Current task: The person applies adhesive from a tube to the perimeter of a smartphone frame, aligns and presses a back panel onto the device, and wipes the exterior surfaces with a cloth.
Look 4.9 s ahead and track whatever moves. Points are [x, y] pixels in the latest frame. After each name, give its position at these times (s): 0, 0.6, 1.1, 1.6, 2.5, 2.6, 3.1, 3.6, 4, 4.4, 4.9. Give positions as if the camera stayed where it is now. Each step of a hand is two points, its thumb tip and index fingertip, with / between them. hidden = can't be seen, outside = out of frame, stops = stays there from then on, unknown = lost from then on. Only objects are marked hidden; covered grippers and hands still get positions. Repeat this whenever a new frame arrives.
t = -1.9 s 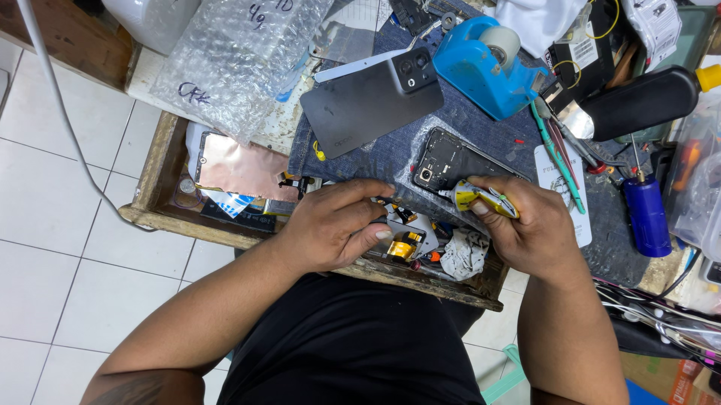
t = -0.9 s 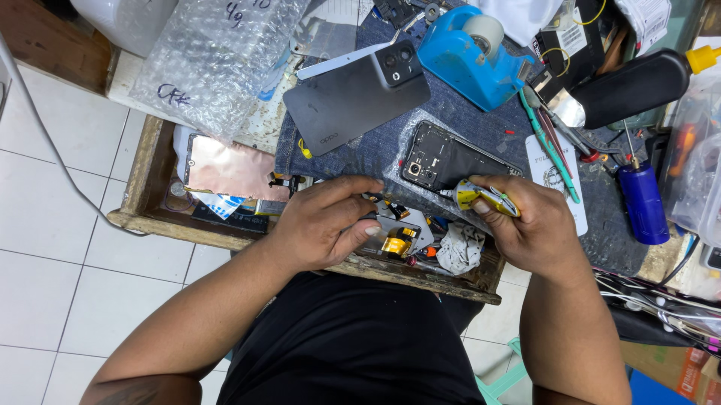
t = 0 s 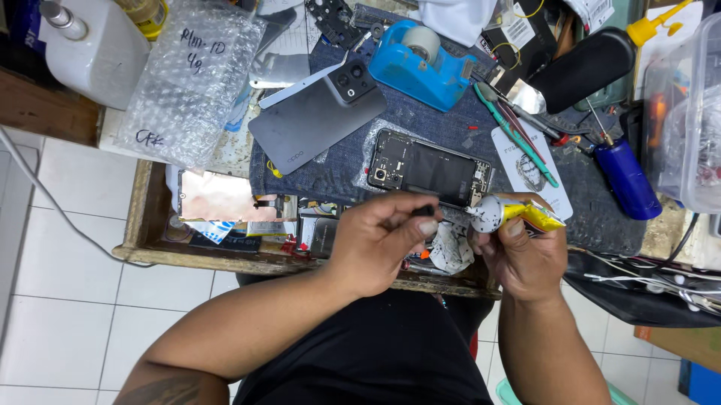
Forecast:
yellow adhesive tube: [514, 214] [498, 237] [489, 241] [469, 211] [450, 199] [451, 199] [459, 200] [465, 202] [471, 203] [481, 206] [494, 211]
small black tube cap: [424, 210] [405, 220] [392, 233] hidden hidden hidden hidden hidden hidden hidden hidden
left hand: [434, 226]/[438, 206] [427, 225]/[429, 217] [442, 237]/[417, 229] [320, 240]/[298, 238] [324, 264]/[306, 252] stops
right hand: [517, 224]/[498, 204] [503, 250]/[484, 227] [494, 253]/[477, 227] [465, 219]/[461, 196] [445, 208]/[442, 187] [446, 210]/[444, 188] [452, 207]/[450, 187] [459, 207]/[456, 189] [463, 208]/[463, 192] [472, 211]/[471, 195] [485, 215]/[486, 199]

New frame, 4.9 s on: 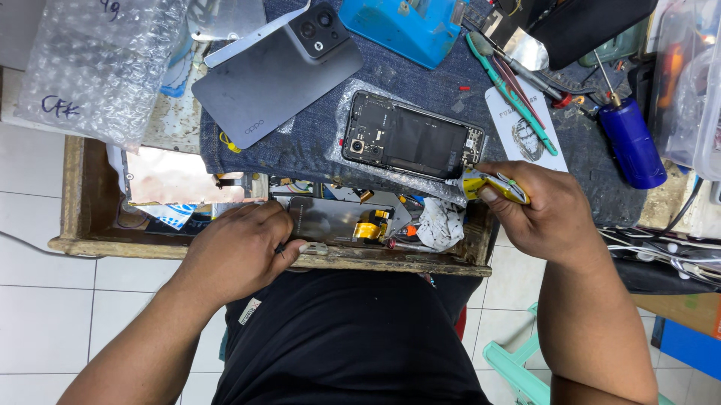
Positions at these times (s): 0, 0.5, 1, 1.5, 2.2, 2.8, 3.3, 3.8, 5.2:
yellow adhesive tube: [491, 186] [503, 189] [512, 192] [518, 190] [525, 174] [526, 161] [531, 148] [531, 141] [508, 125]
right hand: [480, 190]/[482, 172] [494, 194]/[496, 174] [504, 197]/[505, 180] [511, 193]/[513, 181] [516, 172]/[519, 162] [519, 160]/[524, 148] [521, 145]/[525, 137] [524, 137]/[527, 130] [498, 122]/[500, 115]

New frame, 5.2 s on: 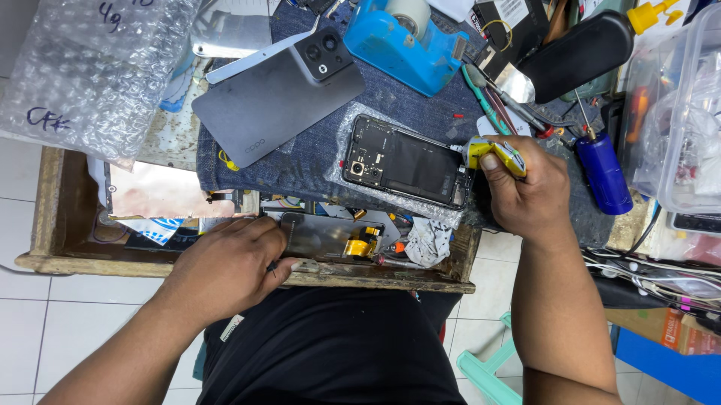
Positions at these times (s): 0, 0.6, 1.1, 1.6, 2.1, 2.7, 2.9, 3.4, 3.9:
yellow adhesive tube: [493, 154] [482, 146] [469, 140] [457, 134] [440, 126] [419, 117] [416, 116] [405, 112] outside
left hand: [294, 265]/[279, 246] [289, 265]/[278, 244] [288, 266]/[277, 245] [287, 265]/[277, 245] [288, 264]/[277, 244] [287, 263]/[276, 243] [288, 263]/[277, 243] [291, 262]/[280, 243] [259, 256]/[253, 246]
right hand: [484, 151]/[486, 144] [474, 145]/[477, 137] [461, 140]/[464, 134] [447, 135]/[453, 123] [430, 127]/[434, 117] [409, 121]/[413, 105] [405, 118]/[411, 105] [393, 114]/[397, 102] outside/[711, 135]

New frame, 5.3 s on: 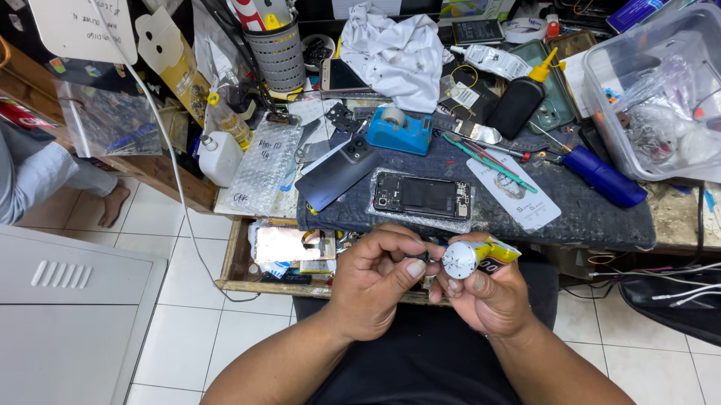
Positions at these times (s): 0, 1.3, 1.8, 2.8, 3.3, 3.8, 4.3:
yellow adhesive tube: [478, 256] [470, 259] [461, 263] [475, 260] [572, 227] [521, 181] [542, 194]
gray phone back panel: [338, 173] [338, 173] [338, 173] [338, 173] [338, 173] [330, 180] [310, 177]
left hand: [418, 266]/[419, 253] [411, 265]/[412, 254] [418, 266]/[421, 256] [436, 276]/[440, 266] [351, 195]/[334, 176] [323, 206]/[306, 174] [277, 185]/[320, 176]
right hand: [479, 280]/[458, 242] [465, 278]/[449, 248] [445, 283]/[446, 246] [465, 278]/[450, 268] [572, 229]/[554, 202] [526, 209]/[531, 168] [567, 214]/[583, 197]

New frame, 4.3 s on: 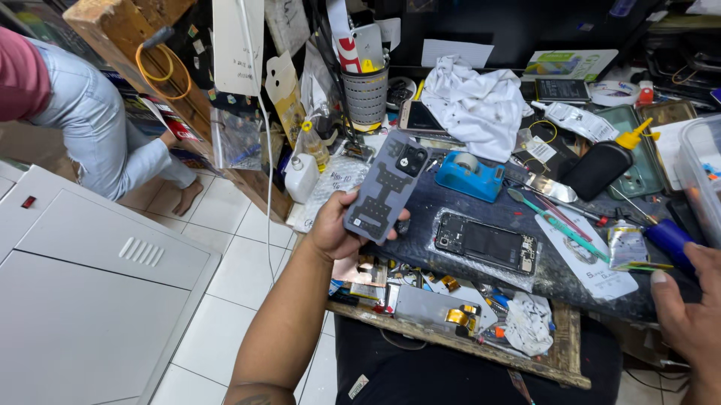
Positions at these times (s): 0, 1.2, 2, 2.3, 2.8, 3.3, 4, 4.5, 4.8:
gray phone back panel: [386, 187] [614, 284] [626, 199] [641, 228] [473, 208] [459, 204] stops
left hand: [355, 189]/[395, 187] [471, 327]/[486, 320] [375, 200]/[382, 185] [477, 356]/[480, 366] [400, 252]/[406, 235] [427, 249]/[446, 224] [426, 252]/[446, 231] [430, 251]/[444, 233] [439, 253]/[444, 236]
right hand: [661, 275]/[686, 260] [628, 356]/[610, 281] [647, 260]/[623, 212] outside/[637, 219] [490, 262]/[491, 227] [483, 260]/[480, 227] [480, 261]/[478, 227] [480, 261]/[477, 229] [475, 256]/[468, 236]

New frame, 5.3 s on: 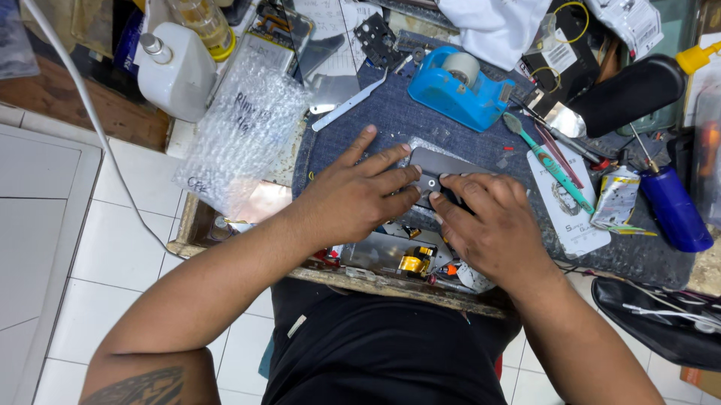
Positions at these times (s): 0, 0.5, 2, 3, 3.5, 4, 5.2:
gray phone back panel: [448, 180] [450, 179] [485, 202] [491, 204] [490, 203] [475, 199] [433, 173]
left hand: [392, 210]/[414, 195] [394, 216]/[418, 191] [457, 246]/[480, 203] [450, 240]/[502, 230] [452, 245]/[504, 228] [444, 245]/[489, 218] [456, 240]/[466, 219]
right hand: [446, 226]/[435, 199] [431, 215]/[434, 171] [522, 237]/[524, 205] [511, 248]/[533, 209] [513, 241]/[530, 195] [507, 239]/[507, 187] [489, 232]/[437, 168]

